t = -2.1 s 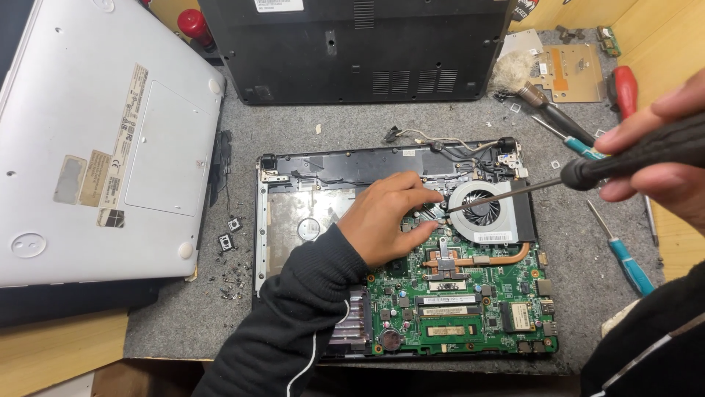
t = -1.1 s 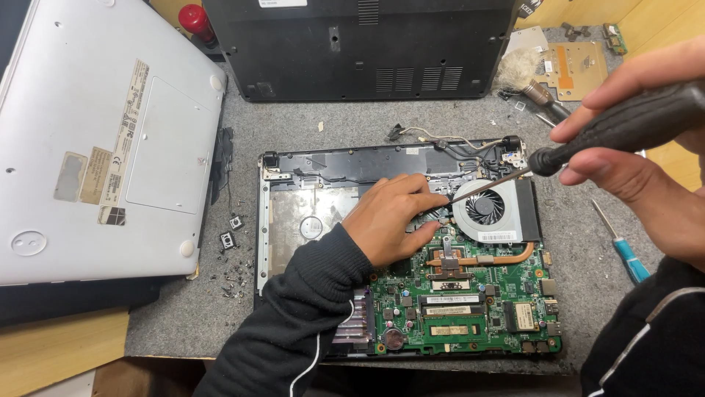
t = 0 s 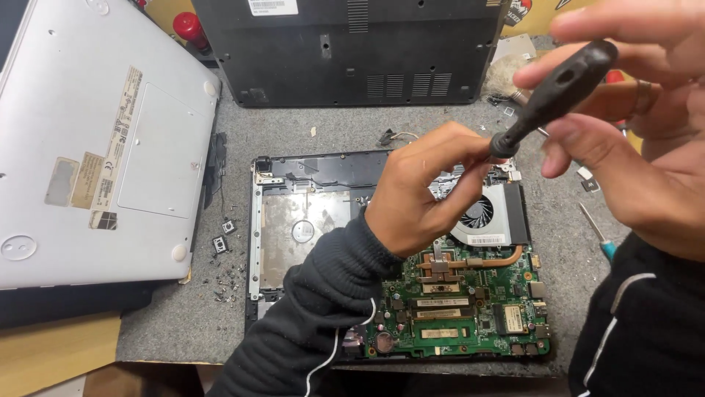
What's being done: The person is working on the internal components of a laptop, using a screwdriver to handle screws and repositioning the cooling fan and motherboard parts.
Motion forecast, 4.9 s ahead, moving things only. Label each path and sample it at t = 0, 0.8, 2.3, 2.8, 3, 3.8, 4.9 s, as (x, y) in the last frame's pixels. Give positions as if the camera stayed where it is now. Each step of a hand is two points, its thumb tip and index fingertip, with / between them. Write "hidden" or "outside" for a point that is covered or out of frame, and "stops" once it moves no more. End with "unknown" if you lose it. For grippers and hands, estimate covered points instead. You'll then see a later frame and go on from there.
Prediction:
black-handled screwdriver: (510, 139) (498, 149) (501, 155) (509, 162) (522, 147) (514, 146) (480, 146)
left hand: (487, 163)/(501, 153) (486, 182)/(489, 168) (458, 194)/(489, 190) (454, 204)/(493, 197) (467, 199)/(492, 189) (461, 199)/(474, 194) (466, 198)/(473, 194)
right hand: (543, 119)/(568, 34) (502, 151)/(540, 84) (492, 167)/(486, 117) (484, 171)/(494, 141) (468, 174)/(512, 126) (459, 173)/(492, 145) (481, 179)/(486, 153)

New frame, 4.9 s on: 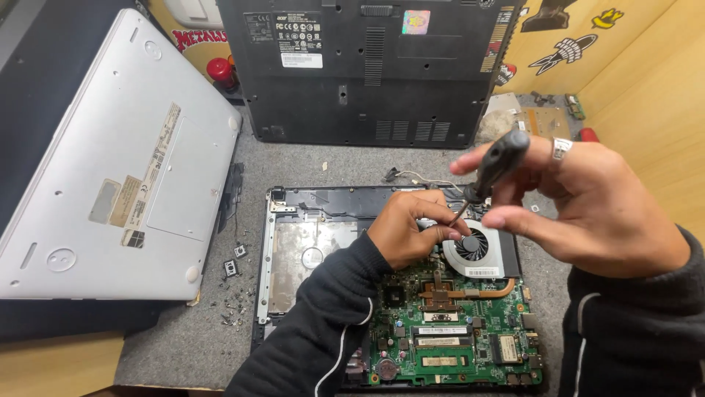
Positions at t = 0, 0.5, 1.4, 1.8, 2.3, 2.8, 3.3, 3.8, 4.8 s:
black-handled screwdriver: (478, 190) (486, 201) (491, 198) (482, 202) (486, 203) (490, 195) (483, 196) (486, 193) (500, 196)
left hand: (464, 234)/(470, 230) (451, 236)/(471, 234) (449, 234)/(471, 233) (454, 230)/(464, 230) (458, 233)/(463, 231) (460, 232)/(466, 232) (458, 233)/(465, 233) (461, 230)/(467, 229) (453, 227)/(465, 218)
right hand: (482, 218)/(486, 197) (482, 210)/(478, 187) (479, 215)/(482, 195) (484, 201)/(476, 186) (460, 228)/(486, 197) (472, 212)/(486, 185) (472, 217)/(471, 173) (482, 214)/(483, 153) (477, 199)/(510, 190)

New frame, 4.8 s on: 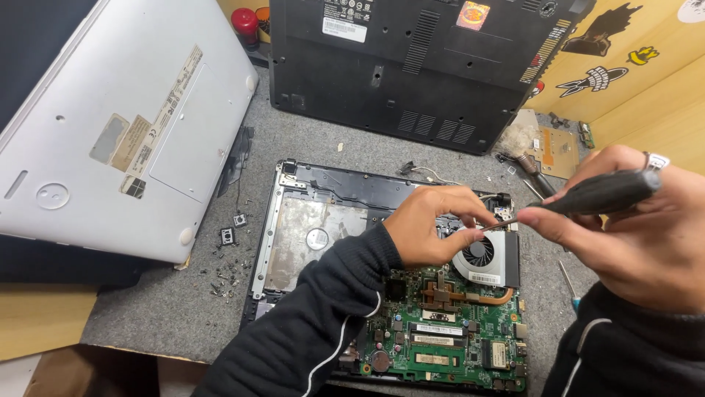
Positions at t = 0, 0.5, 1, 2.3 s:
left hand: (480, 233)/(494, 226) (455, 235)/(473, 234) (476, 247)/(475, 242) (492, 245)/(499, 234)
right hand: (522, 209)/(559, 205) (566, 218)/(585, 172) (566, 206)/(592, 168) (610, 205)/(611, 146)

